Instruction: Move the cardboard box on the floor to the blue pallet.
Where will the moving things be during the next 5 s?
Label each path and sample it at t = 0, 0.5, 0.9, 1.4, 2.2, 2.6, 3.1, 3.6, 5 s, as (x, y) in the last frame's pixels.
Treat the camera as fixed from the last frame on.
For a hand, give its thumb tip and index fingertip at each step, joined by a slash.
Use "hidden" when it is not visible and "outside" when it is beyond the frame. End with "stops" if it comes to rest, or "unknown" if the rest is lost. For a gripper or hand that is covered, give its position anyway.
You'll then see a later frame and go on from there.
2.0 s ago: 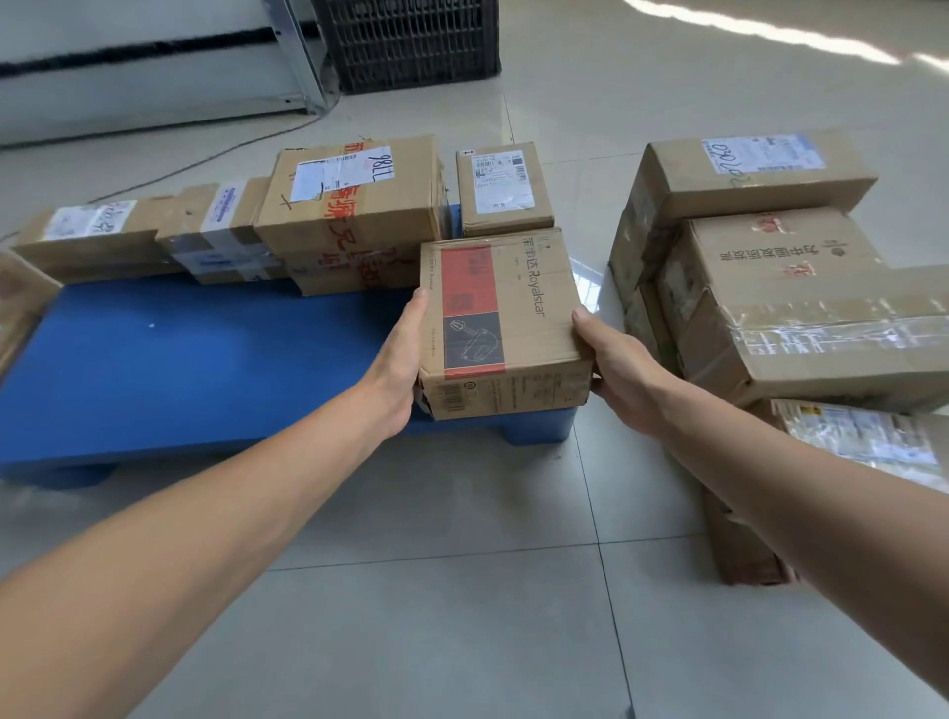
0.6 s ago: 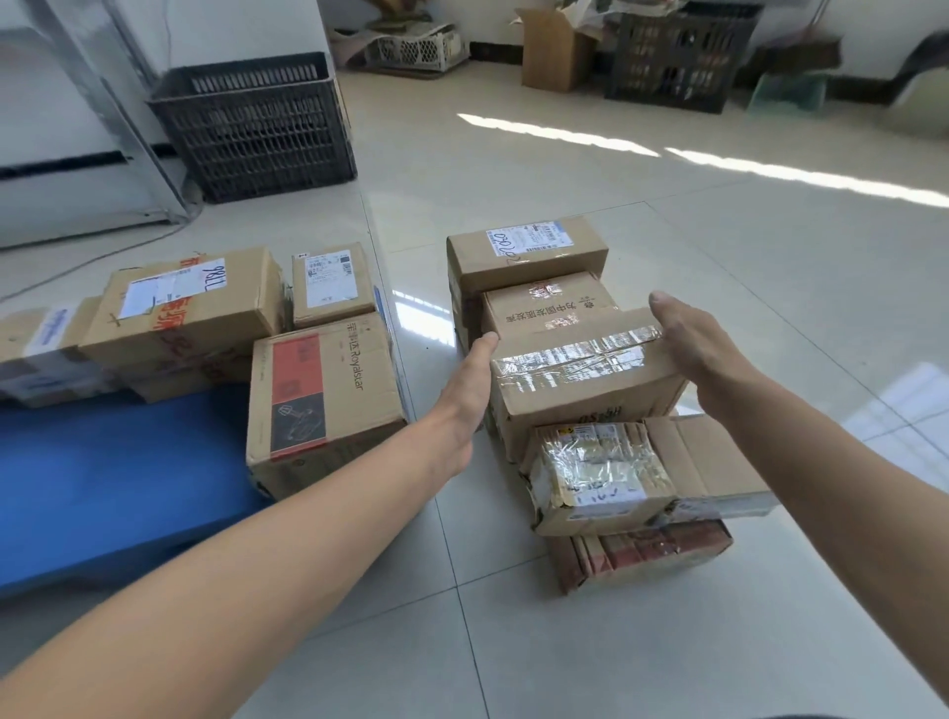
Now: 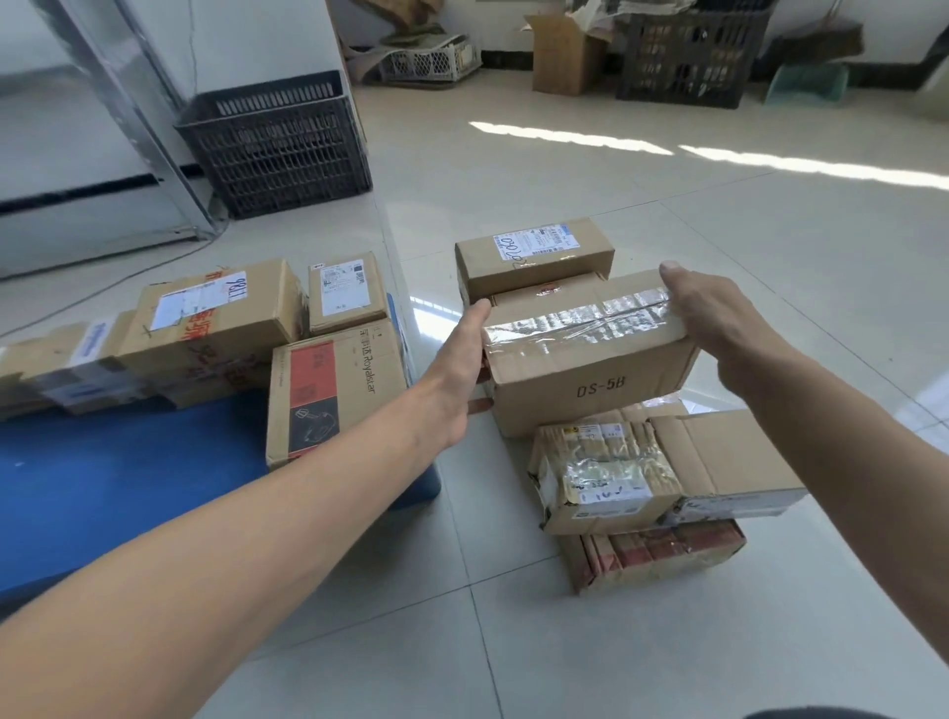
long taped cardboard box marked DS-5B: (587, 350) (487, 290) (320, 317) (99, 411) (129, 457) (122, 468) (137, 475) (124, 473) (152, 475)
left hand: (488, 299)/(511, 324) (340, 250)/(402, 292) (131, 265)/(225, 297) outside outside/(46, 459) outside/(47, 466) (8, 480)/(76, 467) outside/(52, 455) (30, 467)/(91, 466)
right hand: (665, 260)/(657, 307) (583, 187)/(557, 227) (411, 227)/(406, 272) (188, 336)/(211, 344) (175, 467)/(182, 432) (182, 460)/(197, 483) (187, 460)/(209, 468) (178, 420)/(182, 398) (220, 471)/(231, 397)

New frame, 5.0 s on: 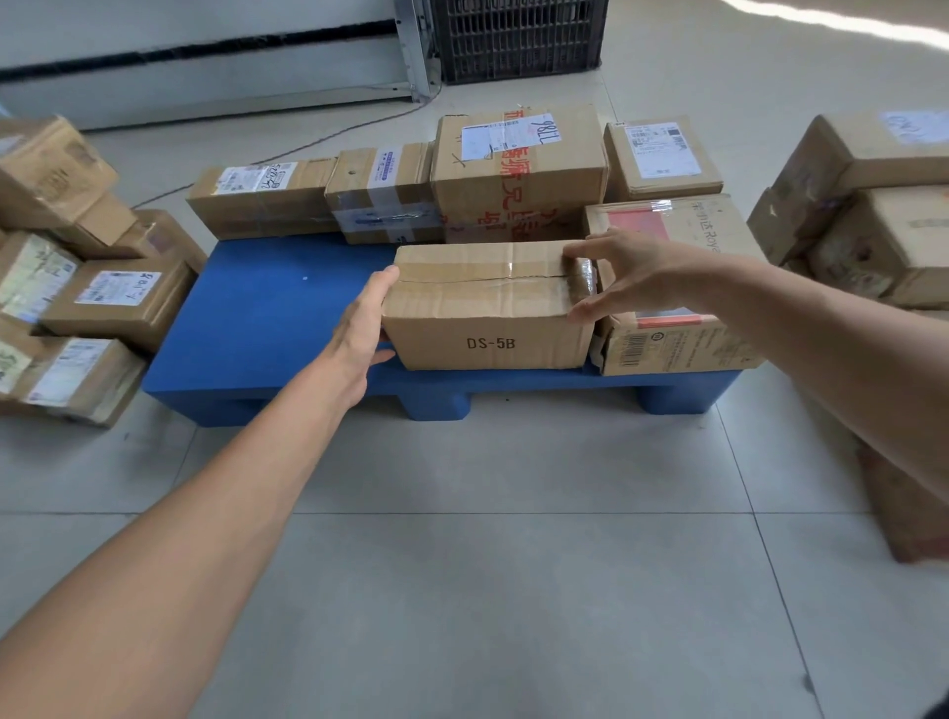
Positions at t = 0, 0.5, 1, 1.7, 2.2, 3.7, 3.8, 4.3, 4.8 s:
cardboard box with red stamps and Chinese slogan: (890, 249) (890, 249) (890, 249) (890, 249) (890, 249) (781, 142) (735, 141) (505, 136) (336, 194)
left hand: (391, 267)/(419, 285) (395, 275)/(420, 294) (402, 273)/(408, 289) (822, 104)/(787, 134) outside outside/(894, 72) outside/(828, 65) (399, 3)/(458, 70) (124, 136)/(201, 164)
right hand: (568, 317)/(566, 243) (569, 328)/(564, 254) (569, 329)/(566, 245) (804, 184)/(791, 167) outside outside outside (646, 27)/(625, 59) (363, 106)/(348, 141)

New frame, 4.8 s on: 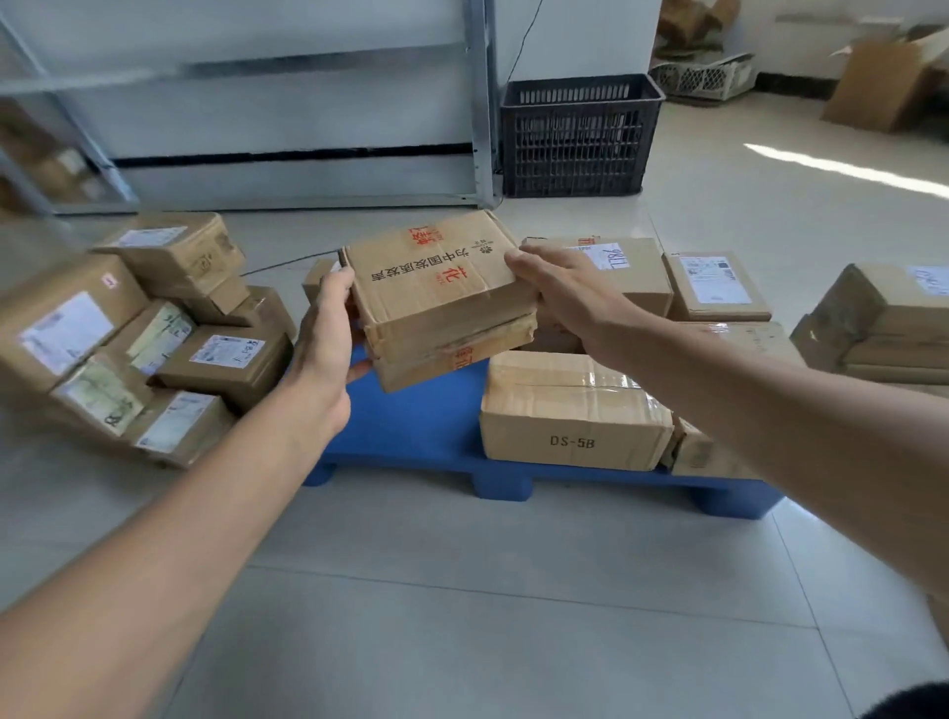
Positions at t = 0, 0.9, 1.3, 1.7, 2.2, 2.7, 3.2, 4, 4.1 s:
cardboard box with red stamps and Chinese slogan: (440, 297) (402, 364) (403, 372) (406, 370) (416, 374) (430, 380) (453, 381) (467, 382) (467, 383)
left hand: (347, 269)/(388, 287) (335, 345)/(369, 350) (337, 337)/(339, 358) (362, 284)/(352, 306) (364, 301)/(374, 336) (350, 321)/(373, 348) (374, 344)/(401, 356) (386, 349)/(404, 359) (387, 348)/(407, 358)
right hand: (512, 257)/(494, 277) (450, 304)/(448, 329) (456, 282)/(454, 312) (433, 278)/(420, 307) (413, 303)/(405, 323) (405, 336)/(409, 351) (415, 347)/(435, 374) (426, 348)/(446, 370) (427, 350)/(444, 374)

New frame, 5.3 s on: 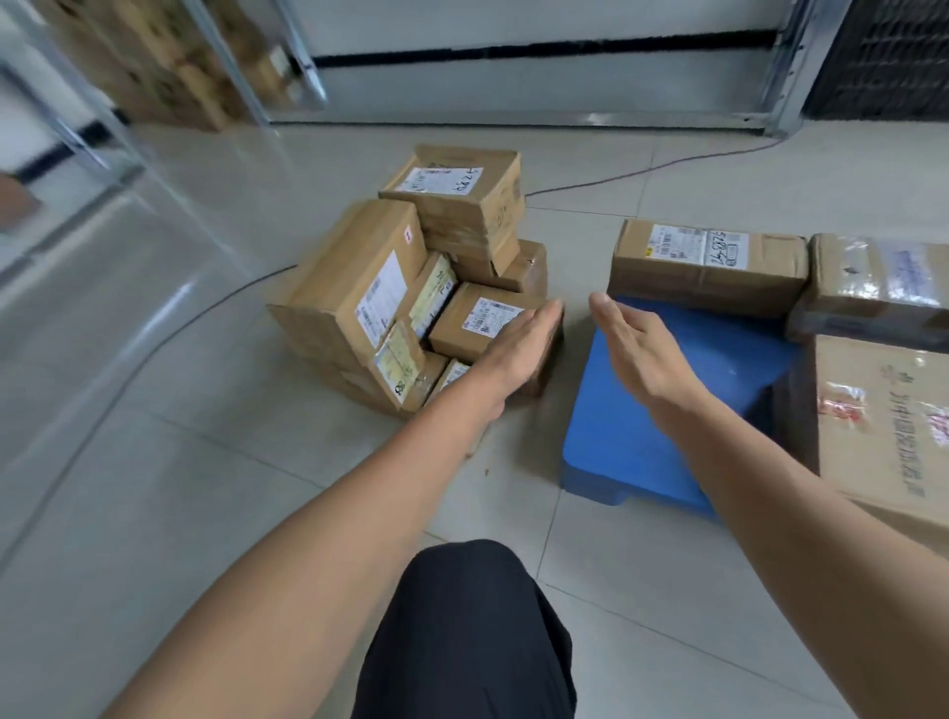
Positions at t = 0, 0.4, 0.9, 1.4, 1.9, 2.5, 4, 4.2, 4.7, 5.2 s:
brown box with handwritten Chinese on label: (489, 326) (489, 326) (489, 326) (499, 331) (501, 314) (626, 355) (669, 405) (667, 409) (667, 415) (669, 362)
left hand: (557, 295)/(550, 305) (539, 280)/(529, 292) (479, 296)/(472, 308) (472, 293)/(455, 302) (466, 270)/(468, 293) (554, 303)/(566, 321) (586, 364)/(610, 386) (584, 368)/(605, 385) (581, 372)/(598, 391) (596, 321)/(617, 345)
right hand: (595, 292)/(602, 348) (570, 317)/(550, 349) (537, 322)/(527, 334) (527, 321)/(524, 324) (549, 294)/(543, 294) (711, 314)/(698, 356) (703, 376)/(720, 341) (699, 383)/(718, 347) (699, 393)/(720, 352) (686, 392)/(708, 338)

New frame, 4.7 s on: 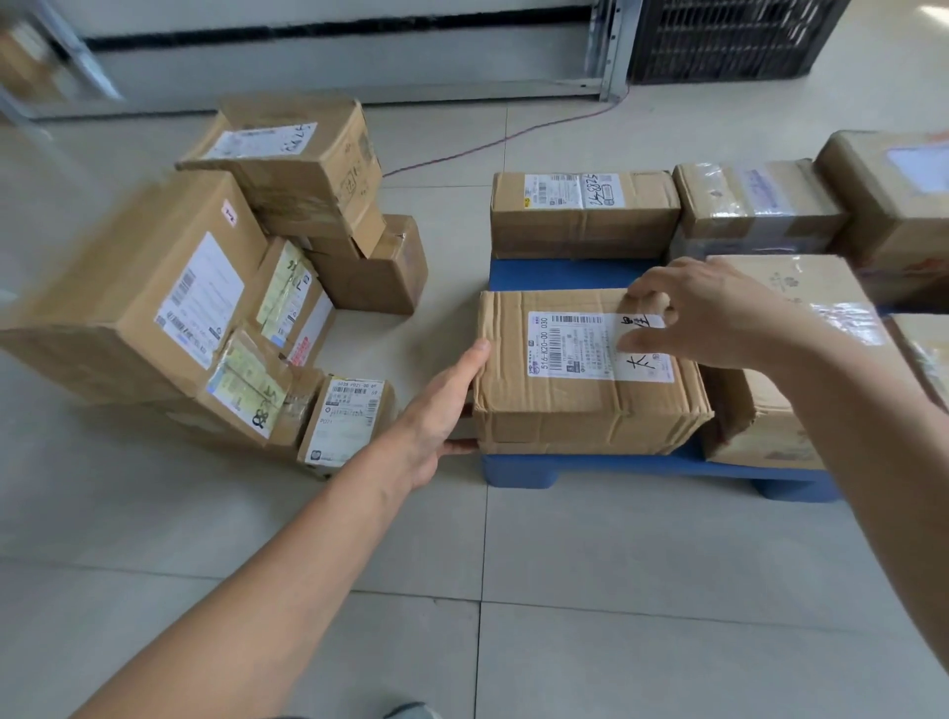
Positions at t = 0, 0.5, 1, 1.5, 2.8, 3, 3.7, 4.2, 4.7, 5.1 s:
brown box with handwritten Chinese on label: (589, 369) (578, 307) (571, 270) (568, 263) (558, 244) stops
cardboard box labeled 5288: (285, 160) (285, 160) (285, 160) (285, 160) (285, 160) (285, 160) (274, 135) (316, 58) (476, 212) (553, 302)
left hand: (486, 340)/(508, 360) (490, 278)/(518, 303) (494, 242)/(518, 260) (494, 234)/(513, 252) (172, 14)/(198, 49) (163, 34)/(183, 72) (154, 14)/(183, 78) outside (309, 134)/(385, 186) (407, 260)/(467, 284)
right hand: (616, 336)/(626, 289) (603, 338)/(610, 277) (604, 305)/(602, 238) (603, 296)/(599, 231) (322, 172)/(351, 143) (306, 165)/(344, 141) (318, 148)/(320, 123) (410, 34)/(434, 25) (707, 158)/(637, 171) (784, 260)/(702, 285)

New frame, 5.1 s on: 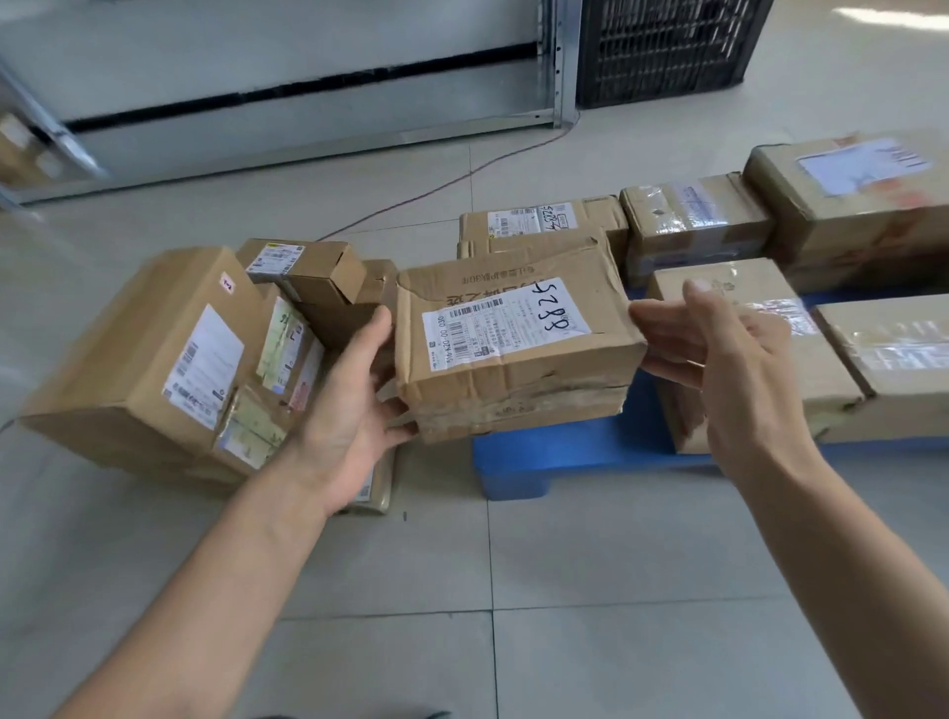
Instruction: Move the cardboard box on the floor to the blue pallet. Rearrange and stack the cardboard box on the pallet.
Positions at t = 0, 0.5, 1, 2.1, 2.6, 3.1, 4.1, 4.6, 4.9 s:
cardboard box labeled 5288: (516, 335) (548, 388) (554, 388) (563, 386) stops
left hand: (386, 317)/(440, 330) (441, 371)/(484, 368) (457, 382)/(481, 379) (407, 330)/(425, 326) (317, 185)/(367, 223) outside unknown
right hand: (694, 284)/(635, 309) (646, 361)/(644, 410) (624, 379)/(622, 405) (580, 286)/(568, 264) (425, 157)/(422, 169) outside unknown

